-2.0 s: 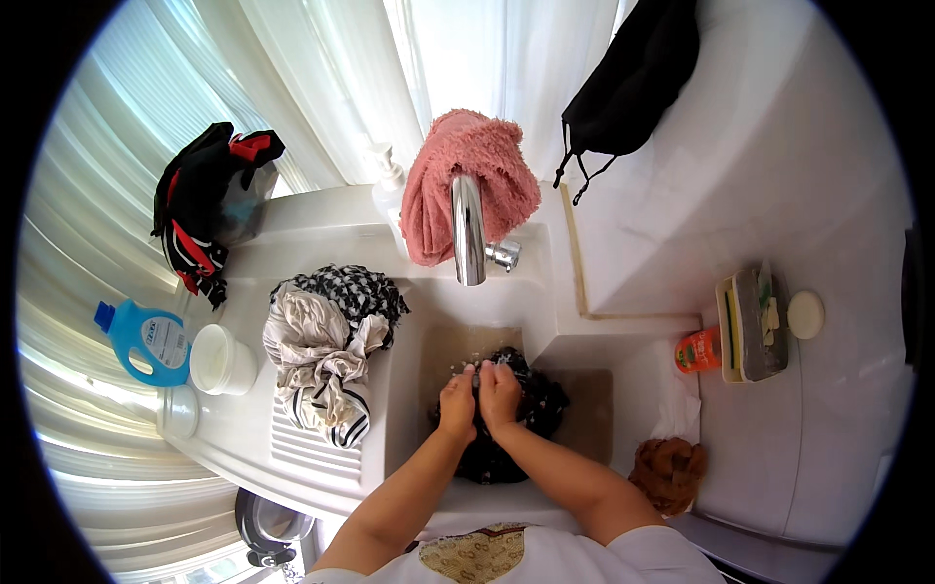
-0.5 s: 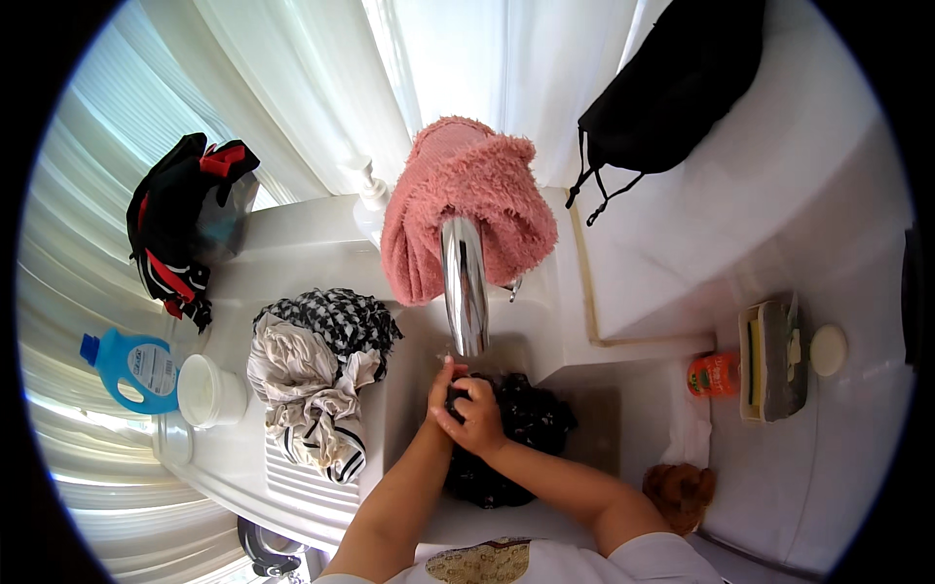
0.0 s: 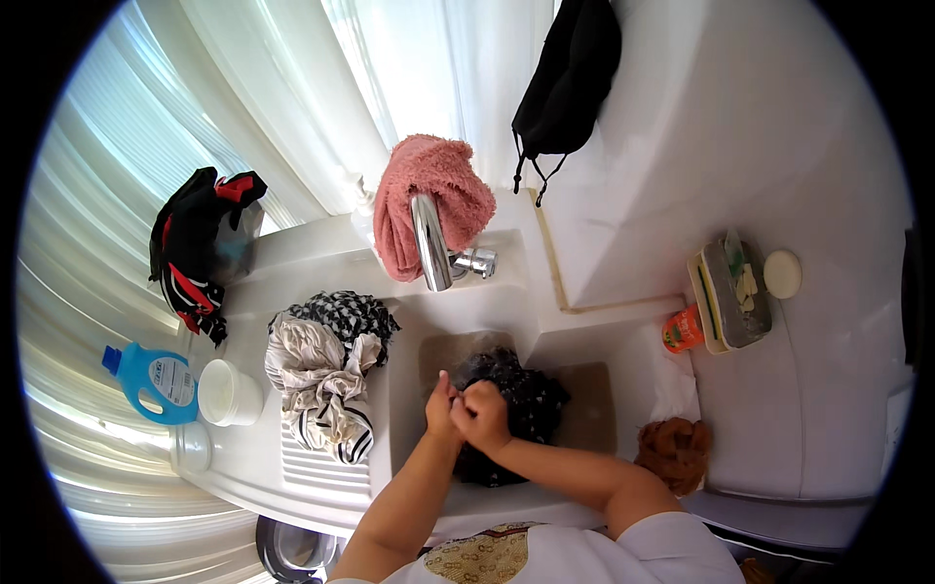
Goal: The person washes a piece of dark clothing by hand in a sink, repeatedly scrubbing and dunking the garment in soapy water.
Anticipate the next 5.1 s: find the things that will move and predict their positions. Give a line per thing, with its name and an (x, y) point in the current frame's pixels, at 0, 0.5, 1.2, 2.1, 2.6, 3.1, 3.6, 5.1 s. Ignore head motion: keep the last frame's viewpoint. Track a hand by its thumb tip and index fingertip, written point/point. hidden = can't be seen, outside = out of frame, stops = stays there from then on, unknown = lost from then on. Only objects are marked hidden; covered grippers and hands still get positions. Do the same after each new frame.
black floral garment: (511, 412) (503, 431) (491, 421) (508, 425) (510, 419) (498, 435) stops
left hand: (445, 372)/(454, 388) (476, 376)/(493, 387) (445, 399)/(437, 377) (457, 371)/(470, 372) (449, 381)/(462, 385) (461, 371)/(468, 382) (447, 374)/(454, 376) (443, 373)/(452, 373)
right hand: (457, 398)/(469, 407) (498, 371)/(506, 380) (522, 370)/(531, 378) (473, 372)/(482, 380) (436, 403)/(455, 411) (479, 353)/(488, 365) (456, 383)/(467, 384) (463, 382)/(477, 379)

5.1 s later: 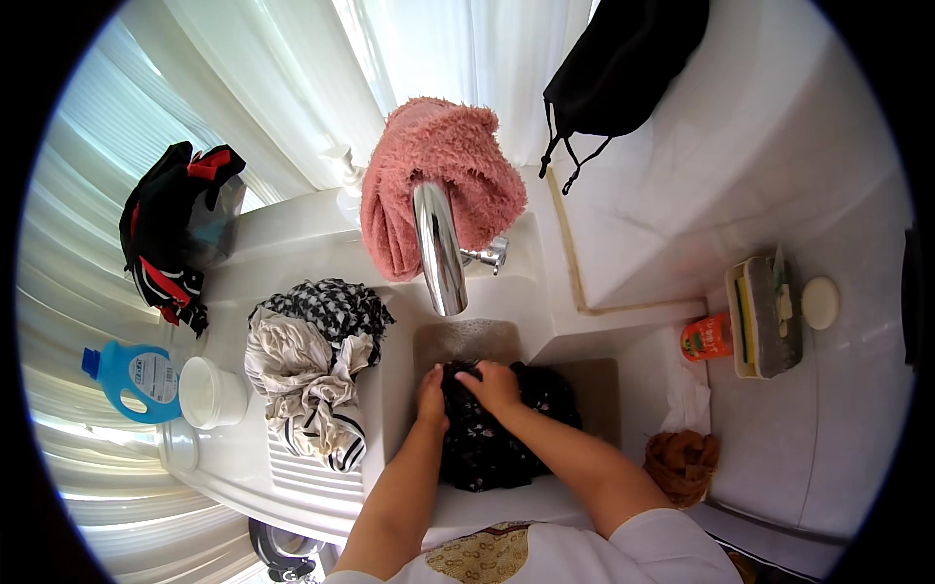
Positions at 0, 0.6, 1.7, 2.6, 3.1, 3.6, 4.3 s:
black floral garment: (494, 432) (500, 430) (496, 430) (518, 416) (491, 428) (507, 418) (510, 419)
left hand: (437, 364)/(446, 363) (462, 365)/(468, 370) (447, 362)/(437, 356) (459, 375)/(472, 376) (447, 364)/(435, 361) (428, 369)/(444, 365) (444, 377)/(462, 377)
right hand: (459, 377)/(474, 372) (475, 354)/(484, 367) (471, 387)/(475, 368) (464, 387)/(474, 394) (469, 351)/(484, 349) (425, 421)/(437, 415) (431, 404)/(445, 408)

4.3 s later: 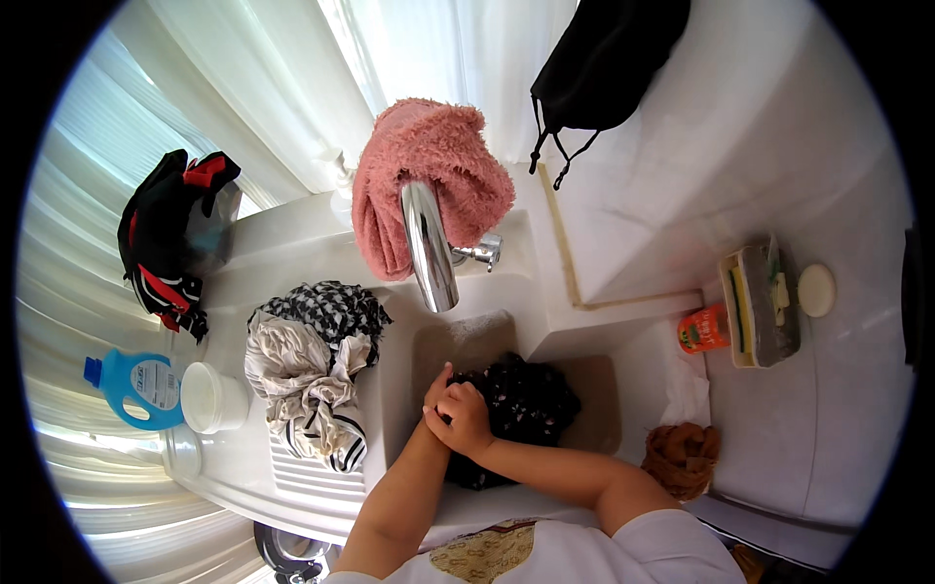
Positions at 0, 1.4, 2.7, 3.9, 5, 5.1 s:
black floral garment: (511, 415) (510, 421) (494, 424) (508, 411) (485, 411) (487, 417)
left hand: (445, 375)/(463, 374) (452, 359)/(466, 365) (455, 389)/(451, 356) (450, 368)/(465, 374) (431, 373)/(418, 346) (445, 374)/(441, 337)
right hand: (433, 401)/(447, 405) (461, 370)/(470, 377) (475, 375)/(469, 346) (439, 417)/(451, 417) (486, 353)/(490, 327) (475, 356)/(476, 321)

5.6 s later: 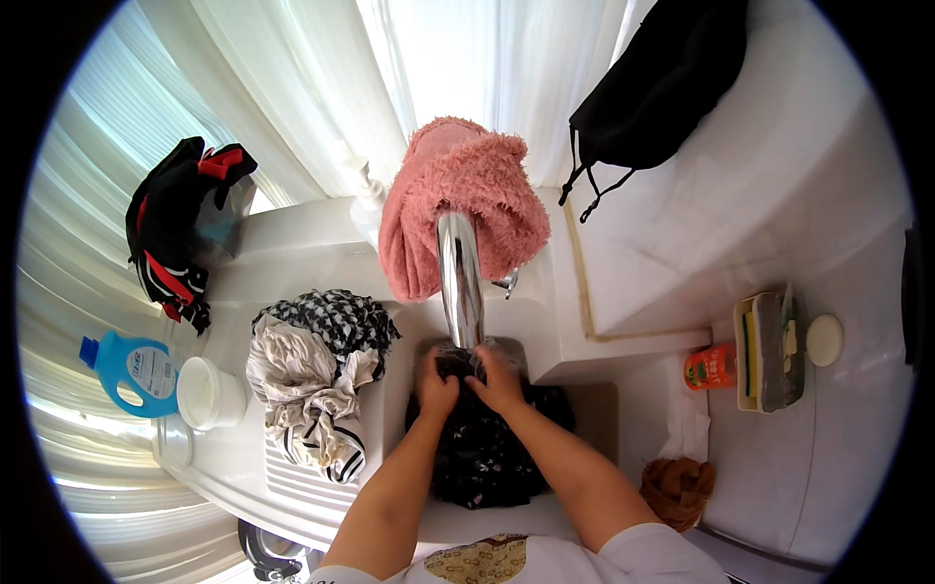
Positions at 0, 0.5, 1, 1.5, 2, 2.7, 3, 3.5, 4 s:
black floral garment: (485, 438) (485, 444) (487, 449) (489, 445) (483, 437) (488, 445) (479, 438) (489, 446) (506, 436)
left hand: (459, 372)/(440, 352) (437, 372)/(472, 381) (460, 387)/(479, 388) (443, 384)/(462, 385) (448, 361)/(469, 366) (467, 392)/(460, 373) (446, 363)/(427, 353) (446, 374)/(464, 371) (441, 377)/(456, 382)
right hand: (466, 376)/(477, 346) (479, 396)/(468, 379) (486, 384)/(496, 378) (452, 394)/(460, 390) (504, 444)/(518, 435) (483, 407)/(482, 369) (480, 375)/(494, 349) (473, 391)/(471, 362) (443, 408)/(456, 416)

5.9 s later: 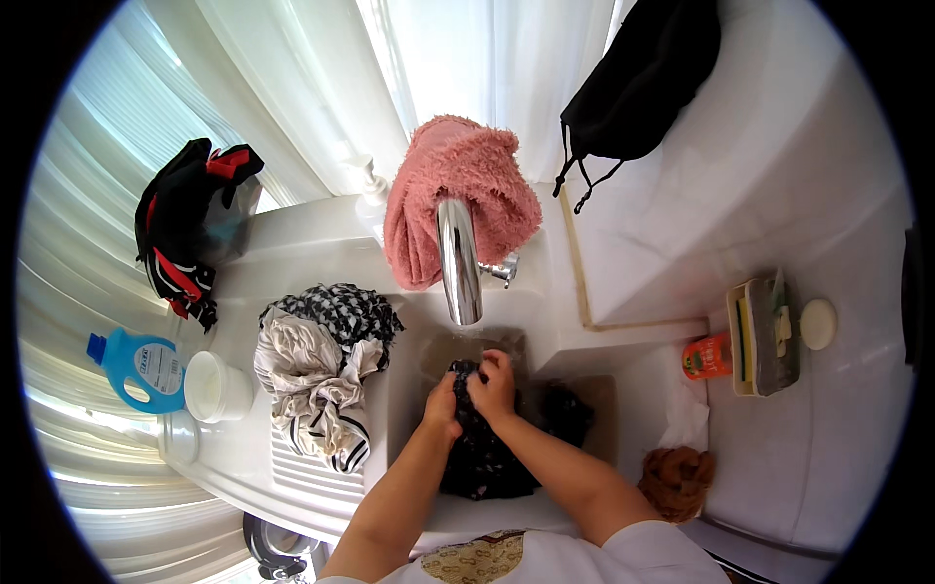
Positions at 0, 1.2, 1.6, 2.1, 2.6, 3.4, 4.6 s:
black floral garment: (488, 441) (486, 447) (506, 437) (491, 442) (492, 442) (504, 444) (486, 443)
left hand: (448, 366)/(465, 369) (436, 349)/(450, 351) (441, 369)/(456, 368) (446, 350)/(457, 362) (465, 384)/(454, 368) (450, 364)/(463, 370) (458, 366)/(461, 365)
right hand: (464, 377)/(473, 376) (447, 393)/(456, 375) (447, 395)/(460, 397) (474, 358)/(482, 363) (477, 379)/(482, 358) (464, 382)/(471, 392) (469, 383)/(480, 369)

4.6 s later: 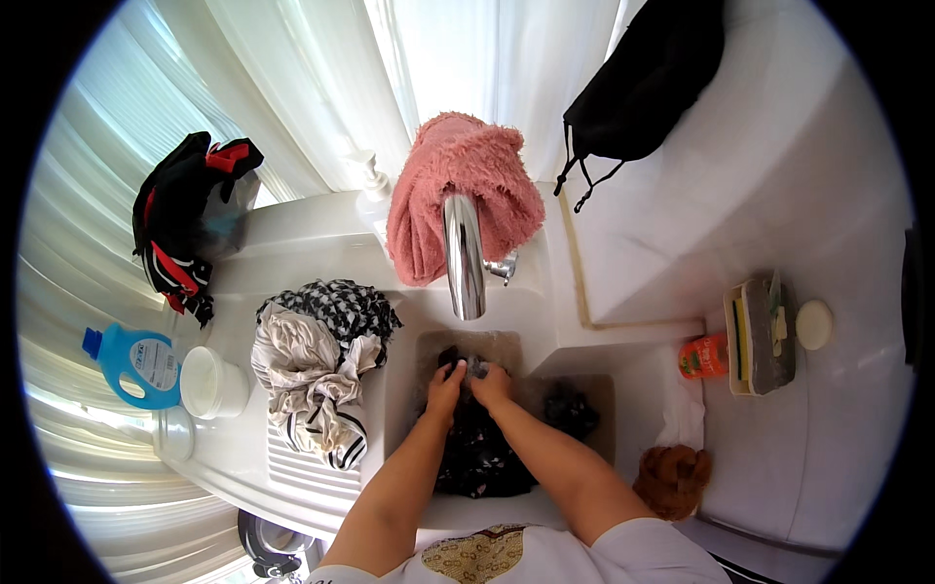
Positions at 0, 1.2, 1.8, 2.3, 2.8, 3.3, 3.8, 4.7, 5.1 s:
black floral garment: (482, 441) (486, 437) (484, 429) (506, 437) (492, 442) (489, 440) (503, 439) (477, 422) (496, 433)
left hand: (455, 364)/(457, 363) (456, 378)/(457, 372) (460, 384)/(455, 362) (435, 373)/(456, 376) (462, 390)/(464, 385) (470, 393)/(452, 368) (444, 380)/(464, 384) (432, 377)/(419, 371) (500, 432)/(497, 419)
right hand: (465, 381)/(476, 367) (481, 350)/(488, 357) (475, 373)/(481, 350) (440, 409)/(451, 404) (486, 373)/(496, 370) (478, 398)/(486, 361) (458, 386)/(467, 378) (482, 322)/(490, 312) (445, 402)/(439, 391)

